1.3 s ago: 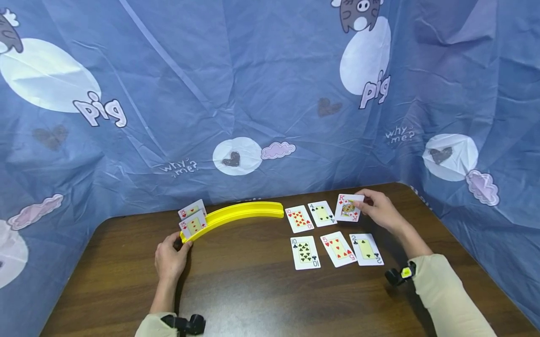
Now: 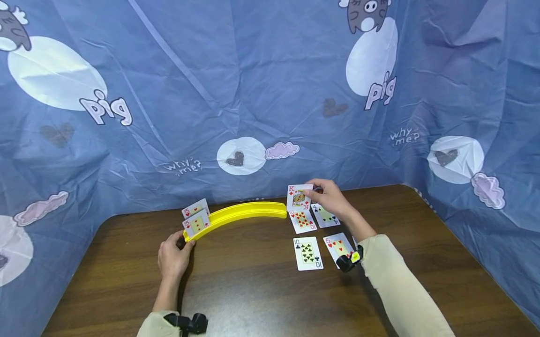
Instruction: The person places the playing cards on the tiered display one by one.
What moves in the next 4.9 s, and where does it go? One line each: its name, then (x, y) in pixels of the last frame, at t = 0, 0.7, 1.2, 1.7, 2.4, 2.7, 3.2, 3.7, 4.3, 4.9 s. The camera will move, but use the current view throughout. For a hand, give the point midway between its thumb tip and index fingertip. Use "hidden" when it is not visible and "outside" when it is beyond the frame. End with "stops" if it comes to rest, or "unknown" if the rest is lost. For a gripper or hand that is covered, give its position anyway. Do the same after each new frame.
red king playing card: (300, 198) (273, 201) (257, 203) (242, 203) (232, 203) (228, 202) (226, 200) (225, 201) stops
right hand: (299, 189) (275, 192) (259, 195) (245, 195) (233, 194) (230, 193) (228, 192) (226, 193) (226, 195) (230, 193)

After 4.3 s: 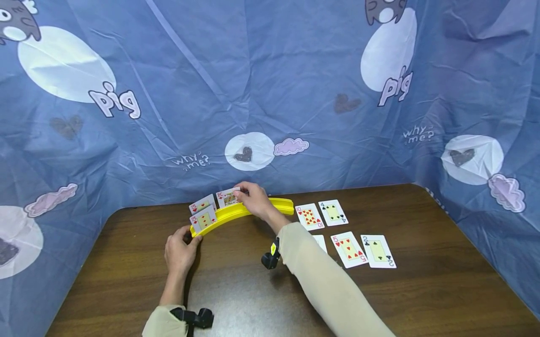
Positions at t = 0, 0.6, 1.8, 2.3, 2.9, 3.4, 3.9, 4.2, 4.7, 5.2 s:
right hand: (233, 191) (237, 190) (286, 195) (319, 203) (346, 212) (362, 223) (369, 234) (368, 240) (365, 246) (365, 245)

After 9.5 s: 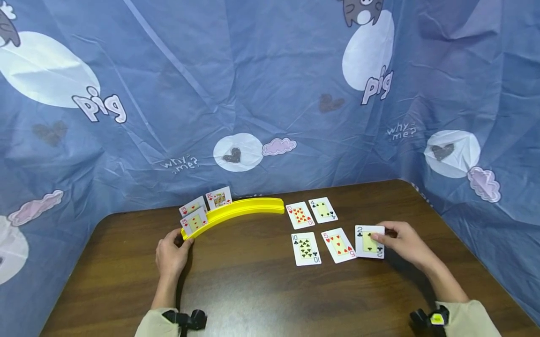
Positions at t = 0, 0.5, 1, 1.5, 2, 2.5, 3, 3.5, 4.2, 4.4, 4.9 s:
two of clubs playing card: (370, 242) (354, 233) (327, 212) (294, 201) (274, 199) (257, 198) (244, 198) (231, 201) (224, 205) (223, 205) (220, 208)
right hand: (364, 232) (351, 224) (327, 205) (296, 195) (276, 191) (259, 191) (246, 190) (234, 193) (227, 197) stops

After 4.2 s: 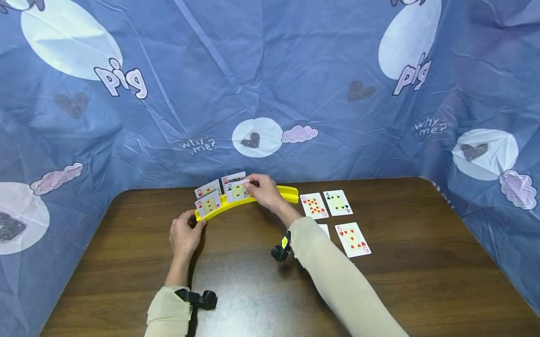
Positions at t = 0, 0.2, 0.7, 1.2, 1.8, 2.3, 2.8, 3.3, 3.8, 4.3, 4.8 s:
right hand: (242, 183) (241, 184) (240, 186) (243, 185) (258, 183) (289, 179) (310, 181) (331, 188) (335, 195) (331, 199) (330, 198)

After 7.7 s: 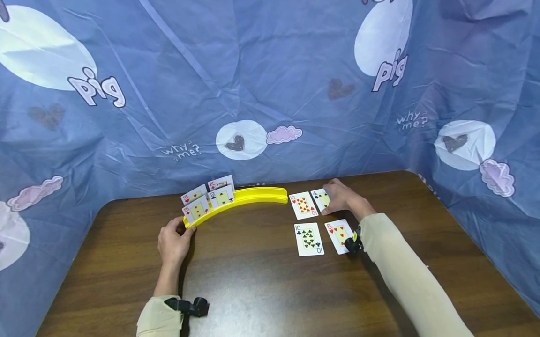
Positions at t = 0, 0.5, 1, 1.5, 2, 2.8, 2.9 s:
four of spades playing card: (321, 199) (322, 199) (322, 199) (326, 201) (329, 200) (334, 201) (335, 201)
right hand: (318, 197) (318, 197) (317, 198) (317, 198) (320, 197) (331, 193) (333, 194)

